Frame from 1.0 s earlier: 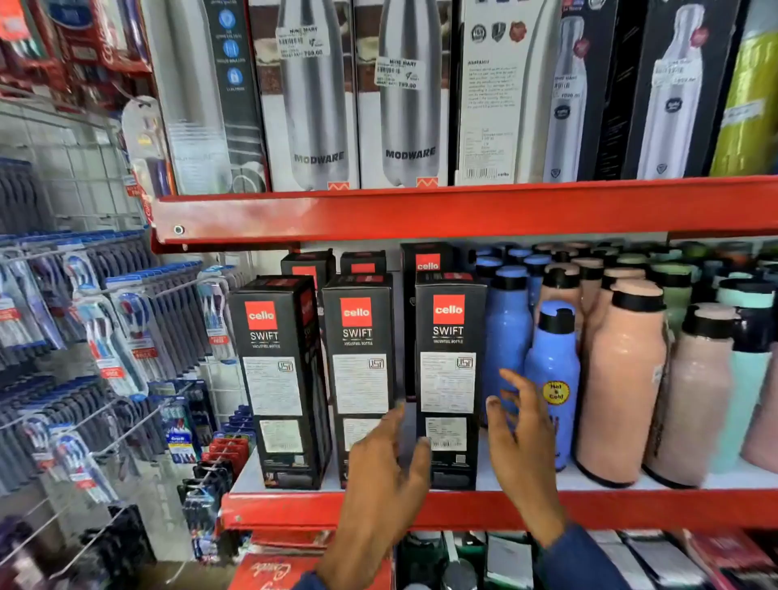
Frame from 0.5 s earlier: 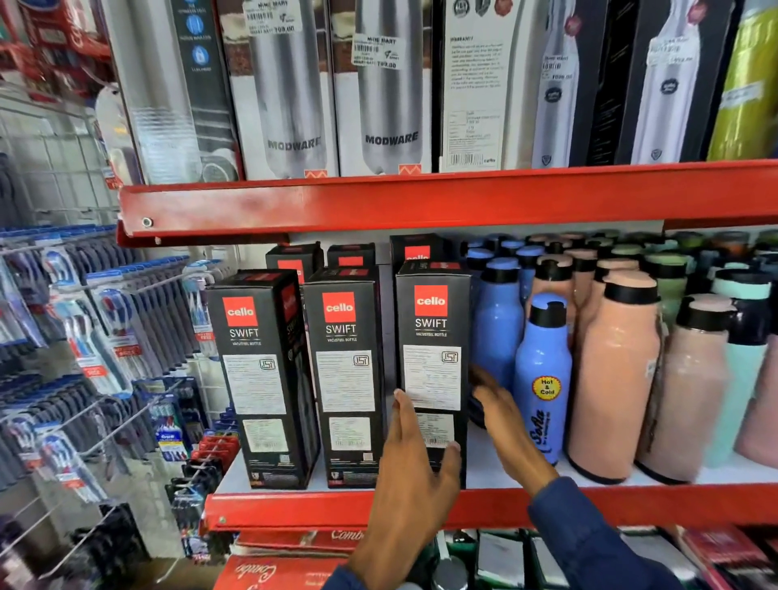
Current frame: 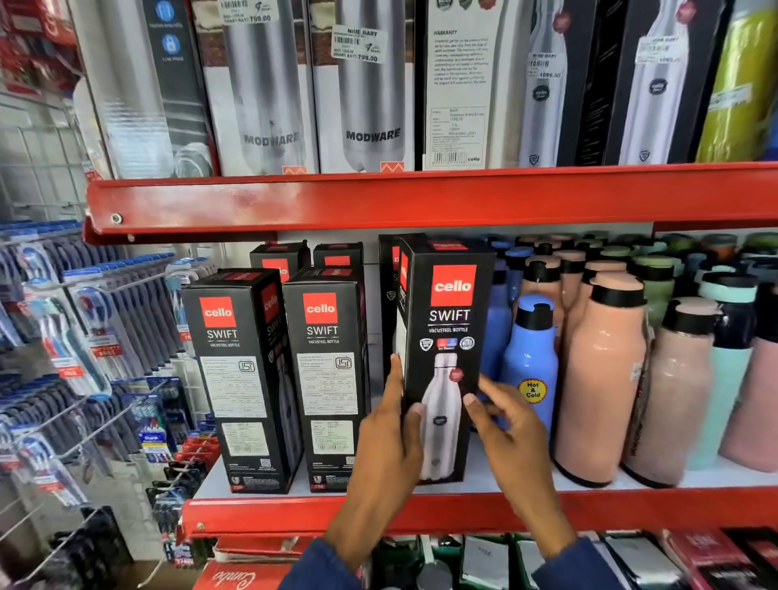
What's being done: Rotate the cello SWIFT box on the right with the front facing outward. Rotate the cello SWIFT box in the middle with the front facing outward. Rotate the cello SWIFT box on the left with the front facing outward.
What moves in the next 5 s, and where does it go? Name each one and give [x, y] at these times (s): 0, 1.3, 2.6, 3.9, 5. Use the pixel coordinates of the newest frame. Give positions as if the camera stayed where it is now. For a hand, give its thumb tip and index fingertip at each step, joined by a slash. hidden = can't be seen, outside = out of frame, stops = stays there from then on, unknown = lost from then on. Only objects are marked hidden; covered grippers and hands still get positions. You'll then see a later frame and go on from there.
black cello SWIFT bottle box: [445, 361] [431, 374] stops
black cello SWIFT bottle box: [329, 380] [329, 380] [338, 362] [332, 379] [332, 379]
left hand: [420, 401]/[396, 348] [329, 426]/[295, 395] [317, 427]/[301, 367] [260, 425]/[212, 386] [233, 473]/[229, 437]
right hand: [468, 402]/[470, 374] [362, 429]/[373, 387] [363, 433]/[372, 395] [257, 401]/[261, 371] [261, 471]/[276, 437]

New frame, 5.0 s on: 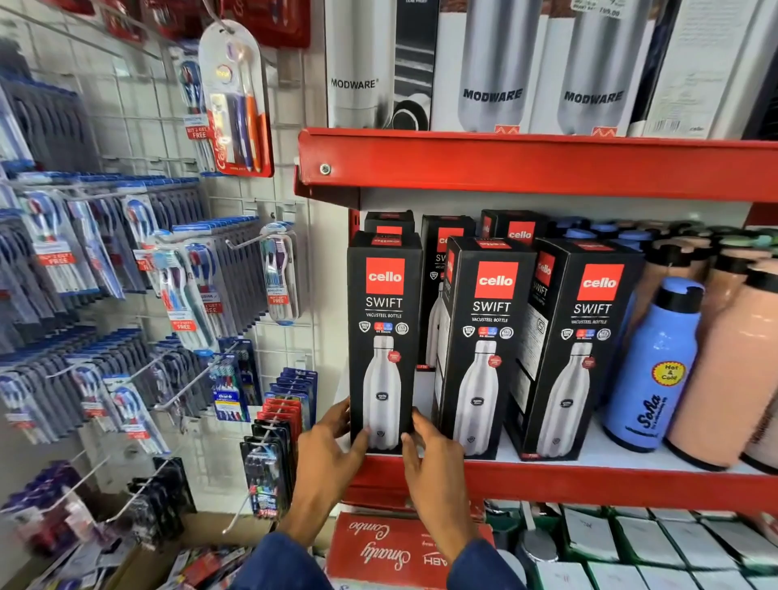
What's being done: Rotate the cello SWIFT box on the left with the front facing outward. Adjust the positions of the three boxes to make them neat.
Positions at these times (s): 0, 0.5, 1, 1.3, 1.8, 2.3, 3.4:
black cello SWIFT bottle box: [576, 350] [576, 350] [576, 350] [576, 350] [576, 350] [576, 350] [559, 349]
black cello SWIFT bottle box: [484, 348] [484, 348] [484, 348] [484, 348] [473, 349] [469, 348] [457, 349]
left hand: [369, 432]/[360, 398] [371, 442]/[360, 423] [363, 443]/[356, 418] [466, 463]/[438, 418] [462, 454]/[438, 412] [462, 462]/[428, 417] [544, 460]/[530, 412]
right hand: [402, 432]/[410, 401] [405, 446]/[409, 416] [464, 452]/[459, 438] [493, 457]/[506, 428] [499, 457]/[495, 419] [504, 462]/[496, 427] [589, 472]/[577, 417]

